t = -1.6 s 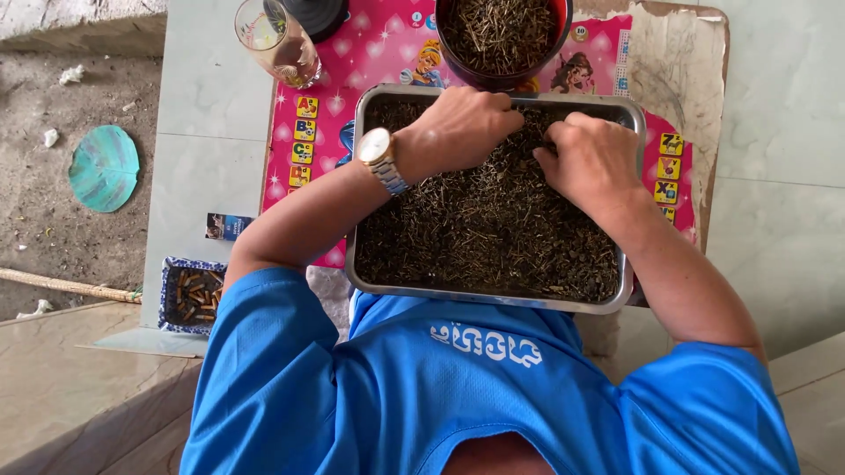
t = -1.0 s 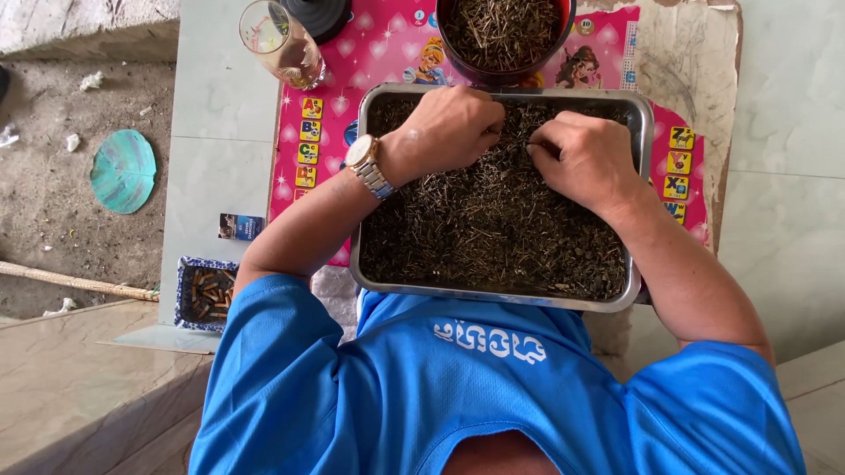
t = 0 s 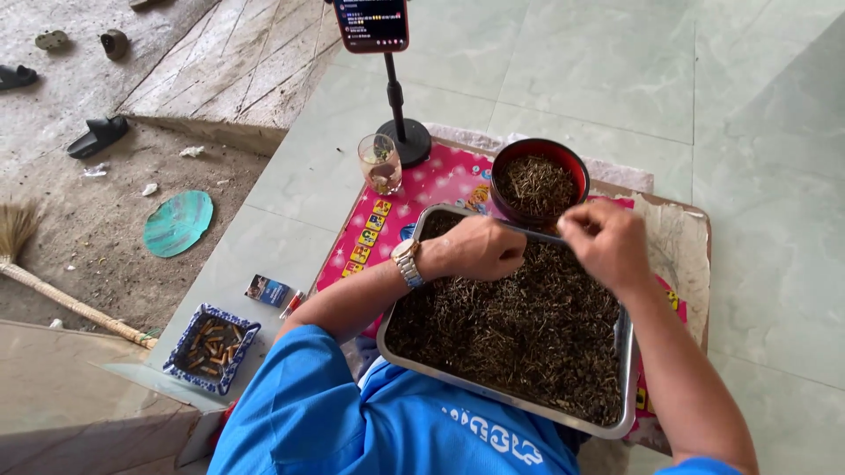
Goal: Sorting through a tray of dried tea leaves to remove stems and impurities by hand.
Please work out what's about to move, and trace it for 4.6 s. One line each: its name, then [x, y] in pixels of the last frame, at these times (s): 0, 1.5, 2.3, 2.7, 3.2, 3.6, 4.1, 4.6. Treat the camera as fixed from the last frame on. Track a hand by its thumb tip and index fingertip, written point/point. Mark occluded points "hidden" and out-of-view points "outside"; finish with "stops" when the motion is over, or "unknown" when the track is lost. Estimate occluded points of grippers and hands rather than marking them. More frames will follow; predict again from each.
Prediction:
left hand: [519, 255]/[509, 258] [445, 337]/[482, 275] [493, 253]/[498, 252] [503, 246]/[503, 244] [509, 270]/[497, 274] [497, 277]/[488, 282] [486, 287]/[493, 279] [494, 260]/[494, 259]
right hand: [562, 225]/[562, 227] [549, 369]/[555, 284] [558, 269]/[555, 252] [521, 250]/[523, 251] [541, 279]/[541, 280] [560, 207]/[559, 193] [541, 292]/[540, 278] [515, 264]/[515, 262]

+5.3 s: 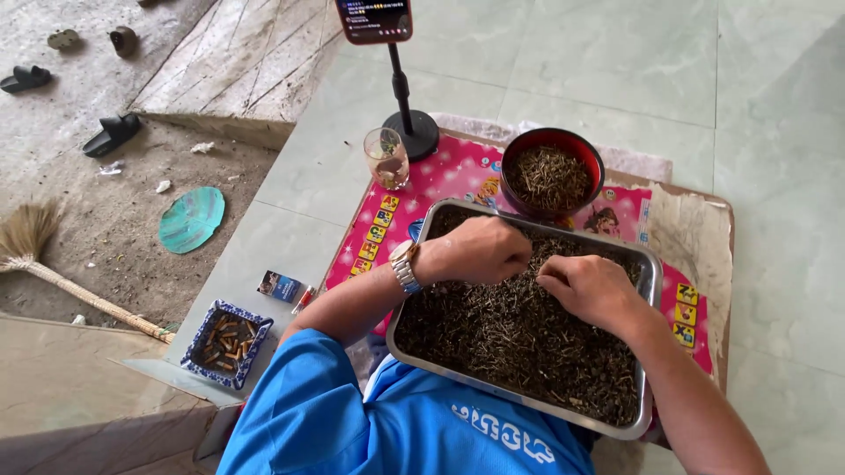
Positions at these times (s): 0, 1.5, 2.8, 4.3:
left hand: [526, 260]/[519, 264] [526, 265]/[521, 258] [548, 246]/[542, 245] [527, 273]/[523, 267]
right hand: [543, 280]/[547, 278] [542, 272]/[541, 269] [529, 289]/[531, 279] [540, 279]/[541, 273]

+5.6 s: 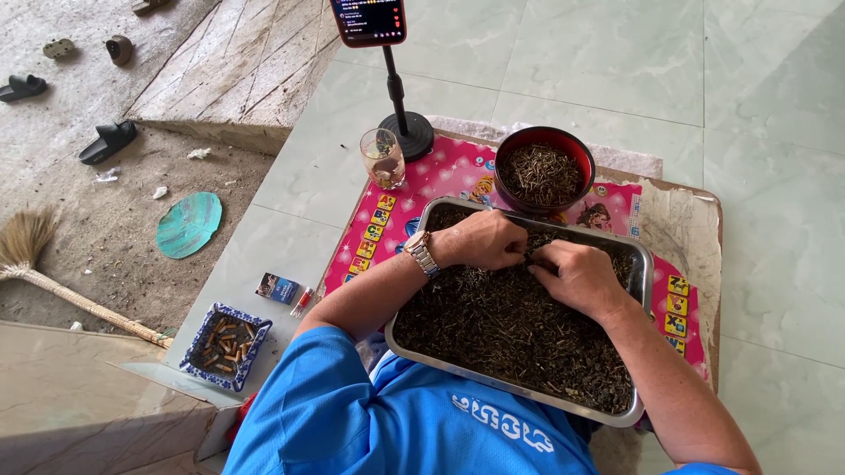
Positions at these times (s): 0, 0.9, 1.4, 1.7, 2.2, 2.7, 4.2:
left hand: [520, 259]/[512, 251] [531, 206]/[527, 207] [519, 264]/[521, 259] [519, 258]/[514, 254] [520, 261]/[511, 259] [514, 261]/[503, 264] [519, 268]/[518, 262]
right hand: [535, 268]/[534, 257] [542, 184]/[549, 172] [540, 271]/[538, 265] [538, 273]/[538, 267] [538, 265]/[541, 264] [536, 266]/[535, 263] [542, 278]/[543, 275]

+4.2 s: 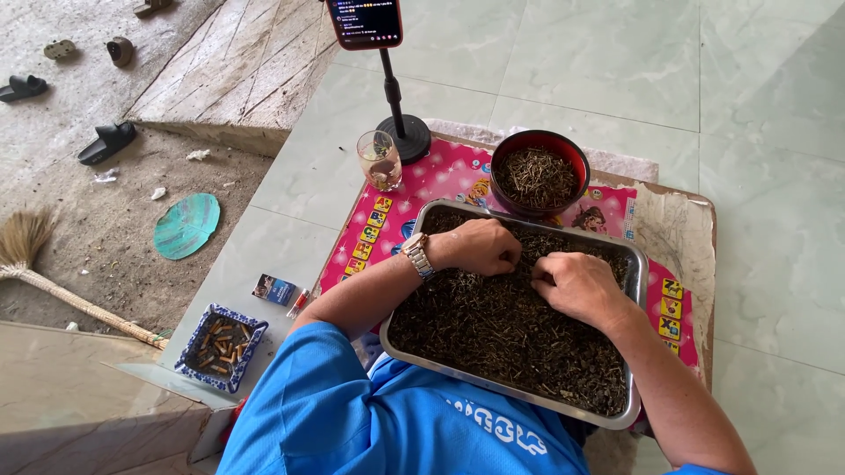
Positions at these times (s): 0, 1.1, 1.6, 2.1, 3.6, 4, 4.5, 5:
left hand: [513, 270]/[512, 264] [506, 265]/[502, 260] [512, 268]/[508, 264] [516, 261]/[517, 257] [510, 273]/[521, 263] [497, 317]/[505, 308] [515, 287]/[513, 283] [513, 270]/[507, 270]
right hand: [536, 280]/[536, 277] [545, 181]/[545, 157] [536, 291]/[539, 287] [538, 275]/[540, 273] [543, 281]/[540, 266] [531, 318]/[531, 288] [535, 294]/[533, 278] [528, 292]/[530, 276]

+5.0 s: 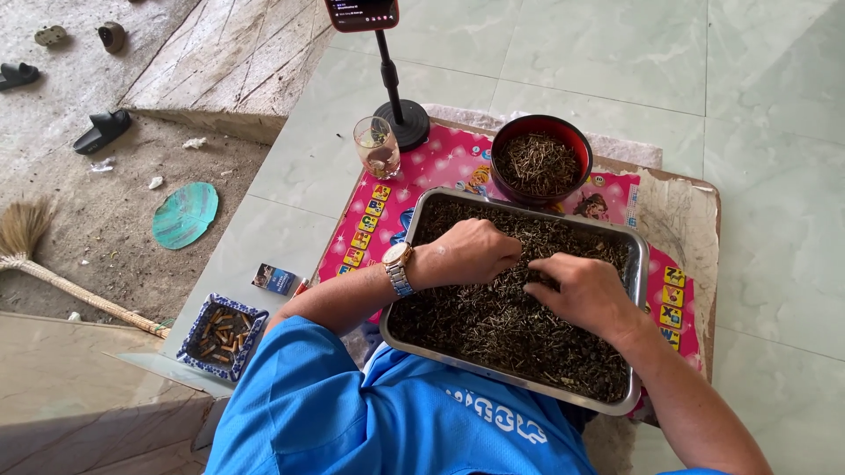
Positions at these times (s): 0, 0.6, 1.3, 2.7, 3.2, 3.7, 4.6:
left hand: [512, 261]/[506, 261] [523, 238]/[515, 237] [507, 277]/[500, 270] [501, 282]/[495, 273] [501, 278]/[499, 269] [503, 280]/[499, 272] [506, 266]/[498, 259]
right hand: [527, 283]/[530, 267] [528, 297]/[528, 280] [532, 283]/[532, 278] [516, 296]/[523, 290] [515, 303]/[523, 292] [518, 295]/[525, 284] [522, 286]/[524, 283]

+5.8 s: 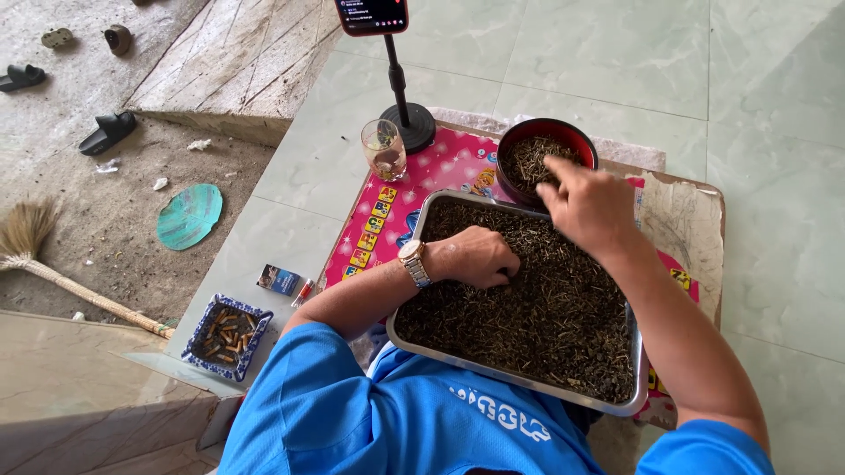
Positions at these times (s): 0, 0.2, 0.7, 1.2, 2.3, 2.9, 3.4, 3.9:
left hand: [508, 275]/[504, 274] [508, 271]/[504, 266] [511, 255]/[503, 256] [544, 232]/[533, 235] [518, 263]/[514, 259] [589, 192]/[583, 187] [527, 230]/[524, 223] [507, 279]/[509, 274]
right hand: [543, 189]/[543, 168] [534, 283]/[536, 269] [529, 285]/[535, 285] [526, 295]/[526, 288] [522, 287]/[529, 284] [527, 282]/[529, 280] [553, 172]/[558, 175] [531, 297]/[536, 285]

